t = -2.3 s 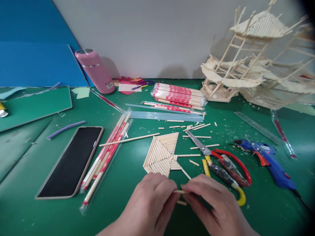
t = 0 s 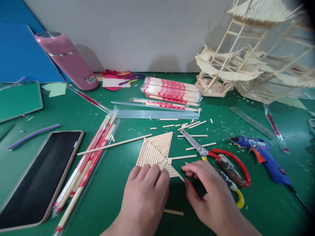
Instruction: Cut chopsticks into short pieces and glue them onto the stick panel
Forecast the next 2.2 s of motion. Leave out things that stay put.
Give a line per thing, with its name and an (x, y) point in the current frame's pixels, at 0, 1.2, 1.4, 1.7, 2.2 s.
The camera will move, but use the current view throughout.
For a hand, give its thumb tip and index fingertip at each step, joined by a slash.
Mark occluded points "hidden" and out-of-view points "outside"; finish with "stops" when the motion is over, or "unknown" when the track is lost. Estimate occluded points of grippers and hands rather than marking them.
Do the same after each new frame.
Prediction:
short wooden chopstick piece: (173, 176) (182, 200) (182, 199) (183, 201) (210, 203)
red and yellow handled scissors: (214, 162) (211, 162) (210, 160) (223, 164) (202, 189)
left hand: (165, 177)/(166, 182) (174, 204)/(186, 204) (174, 204)/(185, 206) (177, 206)/(185, 209) (225, 217)/(222, 211)
right hand: (191, 181)/(184, 169) (223, 178)/(225, 156) (223, 175)/(222, 154) (235, 180)/(235, 160) (210, 210)/(214, 181)

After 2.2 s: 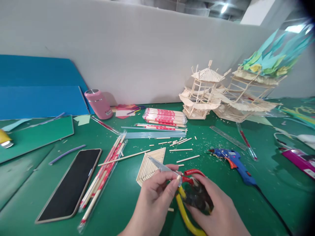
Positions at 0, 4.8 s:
short wooden chopstick piece: (178, 178) (164, 196)
left hand: (182, 181)/(185, 183) (163, 198)/(170, 206)

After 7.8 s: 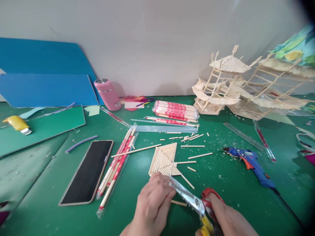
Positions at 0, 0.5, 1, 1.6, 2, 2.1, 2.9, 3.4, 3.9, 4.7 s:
short wooden chopstick piece: (171, 184) (173, 183) (173, 188) (174, 193) (173, 192) (172, 192) (177, 190) (173, 191) (174, 190) (170, 176)
red and yellow handled scissors: hidden hidden hidden (212, 208) (211, 206) (211, 205) (211, 202) (211, 208) (210, 210) (237, 188)
left hand: (172, 190)/(180, 196) (172, 189)/(176, 190) (175, 190)/(183, 197) (177, 195)/(184, 203) (176, 195)/(182, 202) (176, 194)/(183, 201) (177, 192)/(183, 201) (176, 193)/(182, 201) (175, 195)/(180, 205) (170, 178)/(173, 182)

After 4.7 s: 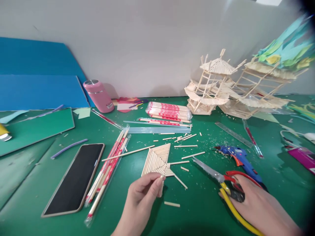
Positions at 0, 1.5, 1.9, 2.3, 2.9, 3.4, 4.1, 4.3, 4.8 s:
short wooden chopstick piece: (162, 178) (154, 170) (159, 173) (158, 176) stops
red and yellow handled scissors: (228, 186) (214, 171) stops
blue hot glue gun: (239, 156) hidden hidden (203, 180) (195, 178) (194, 177) (198, 179) stops
left hand: (163, 179)/(165, 183) (153, 175)/(156, 172) (156, 179)/(161, 174) (158, 180)/(161, 179) stops

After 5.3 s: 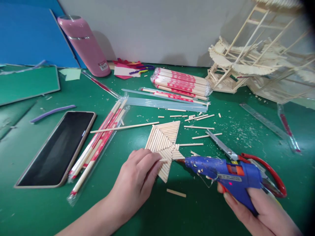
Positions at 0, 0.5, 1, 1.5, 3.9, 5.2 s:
short wooden chopstick piece: (162, 161) (163, 161) (162, 161) (163, 160) (172, 168) (177, 160)
blue hot glue gun: (231, 176) (234, 177) (237, 177) hidden (272, 145) (272, 145)
left hand: (159, 164)/(164, 163) (160, 165)/(164, 163) (160, 165)/(164, 162) (160, 165)/(164, 162) (162, 174)/(172, 170) (165, 167)/(171, 162)
right hand: (227, 192)/(222, 182) (229, 193)/(226, 183) (235, 195)/(231, 185) unknown

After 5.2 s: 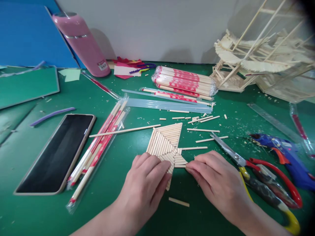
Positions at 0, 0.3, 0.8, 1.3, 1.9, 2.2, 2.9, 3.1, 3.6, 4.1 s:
left hand: (167, 174)/(173, 169) (167, 173)/(175, 170) (166, 178)/(179, 174) (168, 178)/(180, 170) (169, 177)/(179, 167) (169, 177)/(177, 170) (163, 164)/(167, 160) (169, 160)/(172, 157) (179, 165)/(181, 164) (179, 164)/(183, 169)
right hand: (192, 169)/(187, 170) (192, 169)/(187, 169) (194, 170)/(195, 163) (193, 168)/(192, 160) (194, 167)/(192, 162) (194, 168)/(192, 163) (205, 167)/(199, 167) (203, 174)/(198, 176) (200, 170)/(193, 169) (193, 167)/(186, 169)

